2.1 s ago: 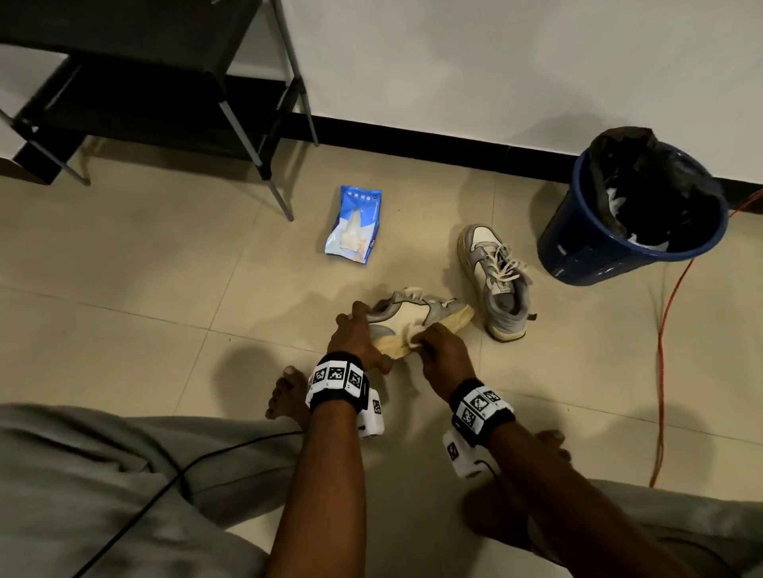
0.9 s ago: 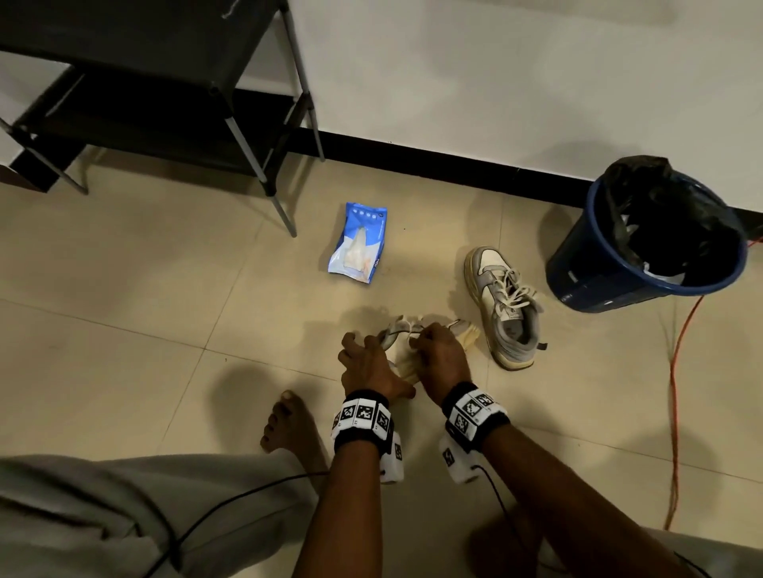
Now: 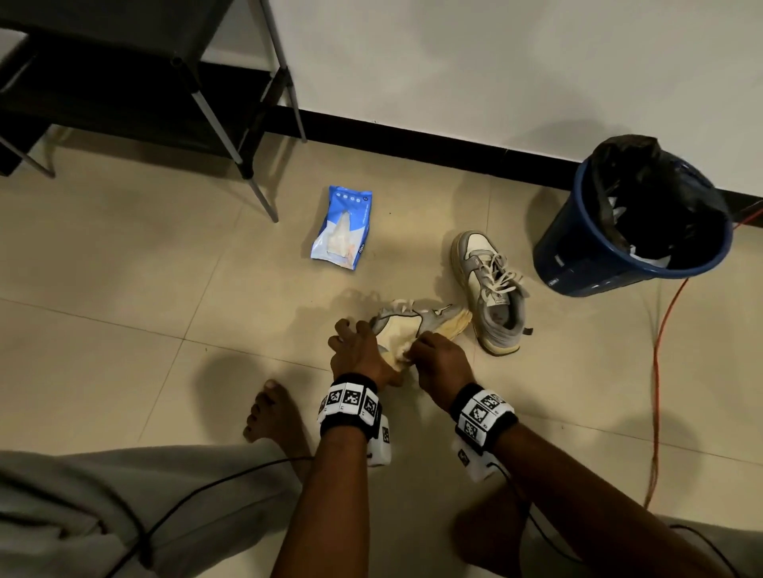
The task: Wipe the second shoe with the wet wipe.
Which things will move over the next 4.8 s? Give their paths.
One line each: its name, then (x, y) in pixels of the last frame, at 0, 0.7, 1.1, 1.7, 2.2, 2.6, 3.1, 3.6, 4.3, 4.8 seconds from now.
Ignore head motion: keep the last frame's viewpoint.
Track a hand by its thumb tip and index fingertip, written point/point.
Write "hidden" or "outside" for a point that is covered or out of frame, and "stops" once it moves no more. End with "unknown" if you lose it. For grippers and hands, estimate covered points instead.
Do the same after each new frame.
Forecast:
white and grey sneaker: (403, 334) (398, 336) (396, 339) (396, 343) (398, 340) (405, 339) (413, 338) (404, 340) (409, 349) (432, 347)
white wet wipe: (405, 352) (435, 328) (434, 321) (447, 315) (429, 337) (394, 364) (442, 340) (436, 323) (454, 324) (467, 324)
left hand: (406, 383)/(366, 332) (402, 379)/(365, 326) (406, 370)/(363, 336) (405, 377)/(363, 344) (401, 375)/(362, 340) (382, 383)/(363, 331) (386, 391)/(377, 341) (417, 377)/(372, 311) (429, 391)/(401, 333) (450, 388)/(426, 325)
right hand: (421, 366)/(413, 367) (450, 346)/(440, 331) (445, 339)/(441, 326) (454, 333)/(451, 325) (443, 361)/(432, 347) (410, 386)/(400, 377) (456, 357)/(450, 348) (444, 349)/(440, 337) (429, 358)/(429, 353) (483, 341)/(475, 324)

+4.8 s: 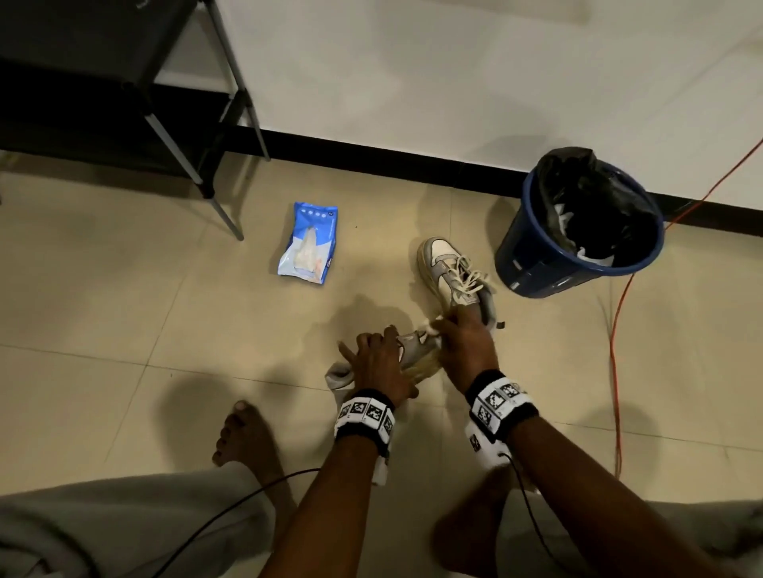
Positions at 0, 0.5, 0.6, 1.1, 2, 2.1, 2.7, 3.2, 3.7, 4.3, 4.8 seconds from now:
white and grey sneaker: (399, 355) (419, 348) (423, 345) (418, 348) (420, 355) (411, 365) (417, 388) (418, 387) (424, 359) (428, 360) (422, 365)
white wet wipe: (430, 330) (445, 332) (462, 322) (442, 331) (415, 378) (423, 363) (454, 365) (462, 362) (449, 361) (434, 382) (461, 357)
left hand: (418, 393)/(392, 333) (422, 380)/(409, 331) (424, 378)/(412, 331) (441, 380)/(412, 333) (435, 391)/(417, 350) (438, 400)/(419, 356) (460, 431)/(431, 378) (453, 427)/(423, 374) (448, 400)/(418, 354) (445, 396)/(422, 365) (467, 406)/(438, 363)
right hand: (446, 345)/(438, 329) (464, 362)/(450, 346) (468, 339)/(470, 319) (460, 338)/(453, 325) (426, 395)/(423, 382) (442, 381)/(432, 370) (466, 375)/(467, 366) (487, 380)/(471, 365) (476, 370)/(461, 357) (459, 410)/(436, 389) (475, 381)/(479, 363)

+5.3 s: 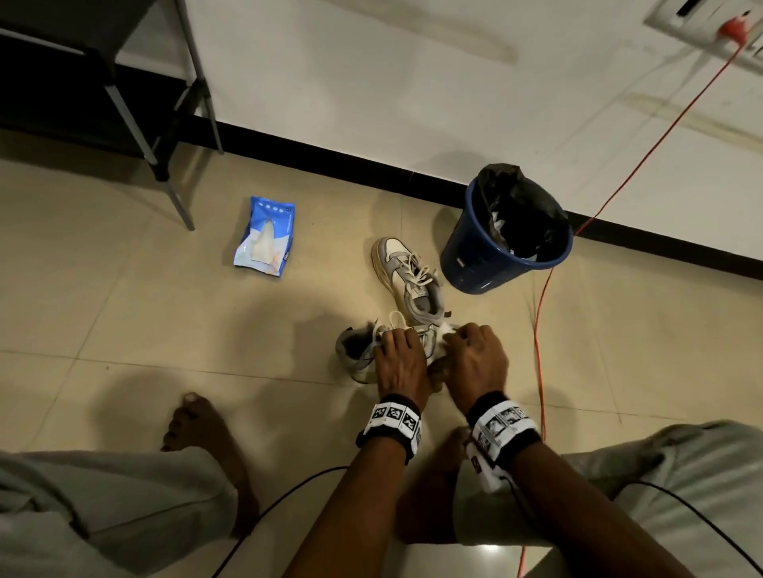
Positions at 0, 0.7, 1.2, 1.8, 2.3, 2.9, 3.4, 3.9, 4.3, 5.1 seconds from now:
white and grey sneaker: (387, 349) (392, 353) (395, 352) (409, 344) (372, 351) (355, 344) (334, 334) (343, 334) (338, 329) (330, 327)
white wet wipe: (445, 331) (431, 337) (440, 343) (469, 324) (412, 332) (374, 334) (341, 339) (375, 339) (356, 335) (361, 342)
left hand: (433, 380)/(412, 351) (453, 397)/(417, 355) (451, 397)/(419, 352) (442, 386)/(406, 346) (427, 376)/(401, 347) (353, 383)/(349, 340) (341, 368)/(328, 330) (345, 366)/(335, 321) (357, 356)/(339, 321) (325, 328)/(288, 315)
right hand: (447, 364)/(454, 353) (439, 341)/(440, 339) (451, 347)/(453, 345) (474, 320)/(471, 315) (421, 332)/(417, 322) (390, 349)/(380, 334) (356, 348)/(351, 335) (381, 337)/(377, 325) (373, 336)/(361, 322) (366, 348)/(364, 338)

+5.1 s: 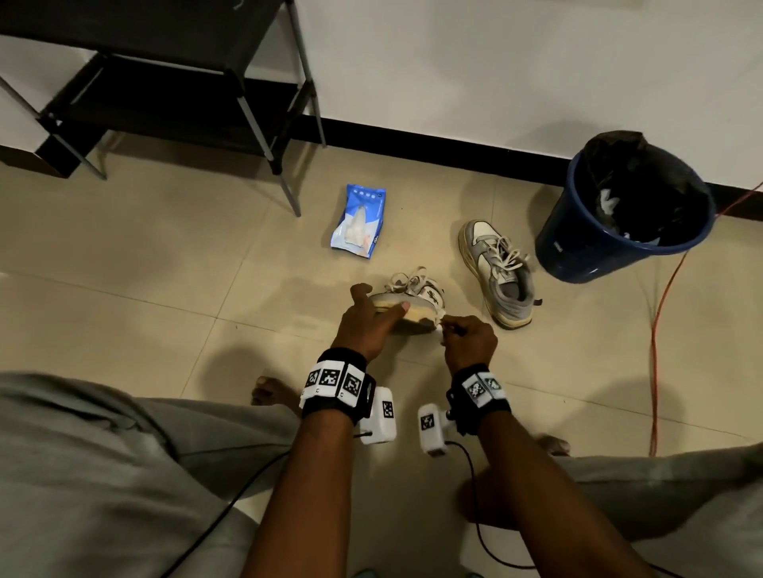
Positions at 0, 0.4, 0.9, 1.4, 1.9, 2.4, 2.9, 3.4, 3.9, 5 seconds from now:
white and grey sneaker: (409, 305) (402, 302) (400, 304) (401, 315) (403, 312) (402, 307) (400, 301) (391, 305) (391, 304) (401, 313)
white wet wipe: (440, 323) (430, 322) (429, 315) (408, 313) (414, 309) (435, 326) (409, 314) (411, 316) (428, 313) (414, 308)
left hand: (404, 306)/(372, 292) (390, 299)/(368, 297) (388, 302)/(368, 297) (401, 334)/(377, 300) (405, 326)/(378, 297) (396, 313)/(368, 299) (399, 304)/(370, 298) (382, 301)/(356, 304) (381, 300)/(352, 305) (399, 329)/(369, 303)
right hand: (444, 329)/(443, 320) (436, 324)/(435, 314) (436, 321)/(433, 310) (413, 324)/(409, 311) (428, 321)/(425, 312) (437, 323)/(435, 315) (422, 329)/(419, 322) (415, 318)/(415, 314) (437, 317)/(431, 315) (428, 319)/(424, 313)

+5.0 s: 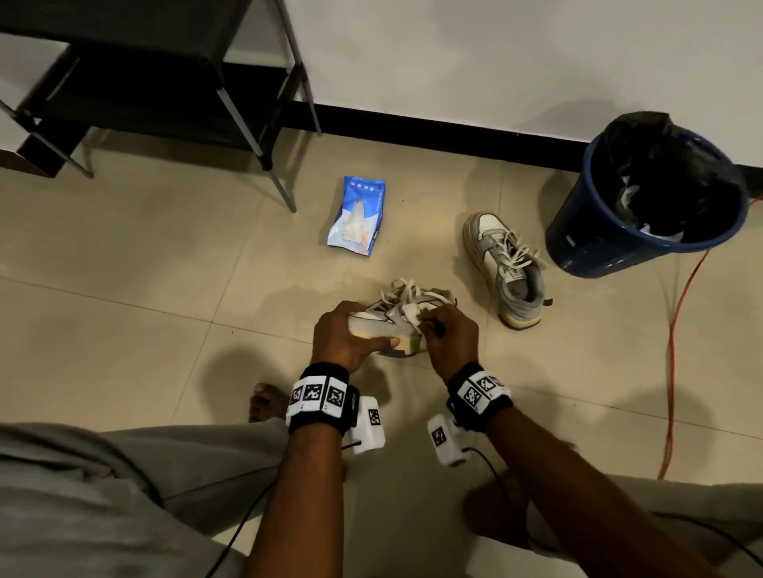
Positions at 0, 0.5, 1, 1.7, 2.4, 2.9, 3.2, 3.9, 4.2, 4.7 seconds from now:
white and grey sneaker: (399, 321) (398, 318) (400, 314) (411, 308) (403, 321) (399, 317) (396, 319) (389, 317) (391, 318) (391, 311)
white wet wipe: (414, 313) (409, 307) (443, 318) (401, 324) (417, 339) (418, 334) (427, 298) (413, 299) (407, 300) (428, 309)
left hand: (398, 338)/(366, 310) (397, 333)/(367, 313) (392, 330)/(363, 317) (391, 322)/(364, 318) (405, 338)/(369, 327) (410, 339)/(368, 319) (412, 347)/(367, 320) (411, 338)/(368, 316) (412, 338)/(370, 317) (405, 310)/(376, 273)
right hand: (429, 324)/(425, 318) (429, 320)/(423, 312) (451, 323)/(446, 312) (413, 340)/(414, 332) (427, 341)/(421, 336) (430, 335)/(425, 331) (444, 297)/(439, 293) (417, 308)/(411, 300) (426, 312)/(422, 299) (447, 315)/(441, 306)

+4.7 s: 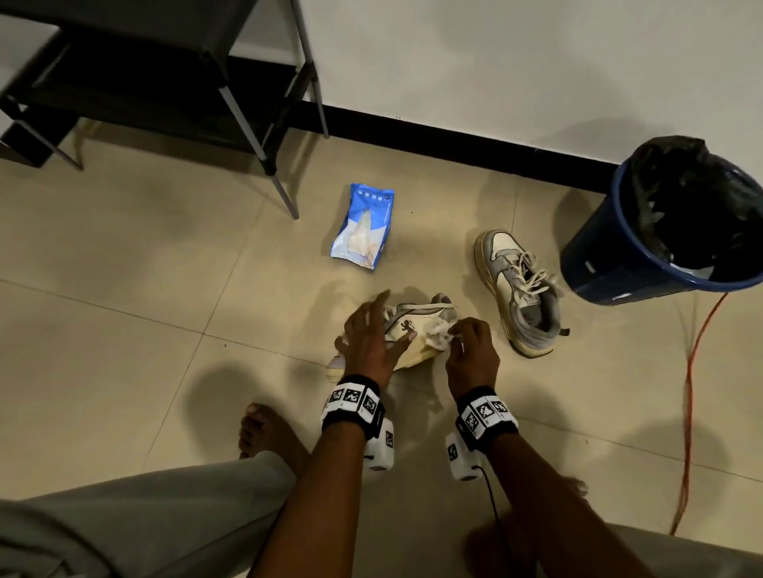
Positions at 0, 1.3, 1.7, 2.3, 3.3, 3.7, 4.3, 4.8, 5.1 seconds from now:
white and grey sneaker: (399, 336) (401, 341) (403, 341) (404, 337) (448, 330) (464, 377) (480, 367) (483, 360) (484, 351)
white wet wipe: (439, 335) (440, 312) (443, 319) (437, 354) hidden hidden (518, 331) (490, 368) (490, 363)
left hand: (415, 336)/(384, 294) (413, 365)/(390, 324) (414, 365)/(393, 323) (413, 363)/(391, 319) (463, 357)/(456, 324) (491, 423)/(475, 357) (494, 431)/(480, 352) (499, 417)/(488, 348) (495, 409)/(486, 344)
right hand: (458, 342)/(453, 333) (448, 313)/(448, 308) (460, 339)/(454, 333) (446, 356)/(439, 348) (462, 352)/(456, 344) (485, 359)/(479, 351) (532, 342)/(522, 330) (500, 396)/(494, 383) (495, 396)/(490, 379)

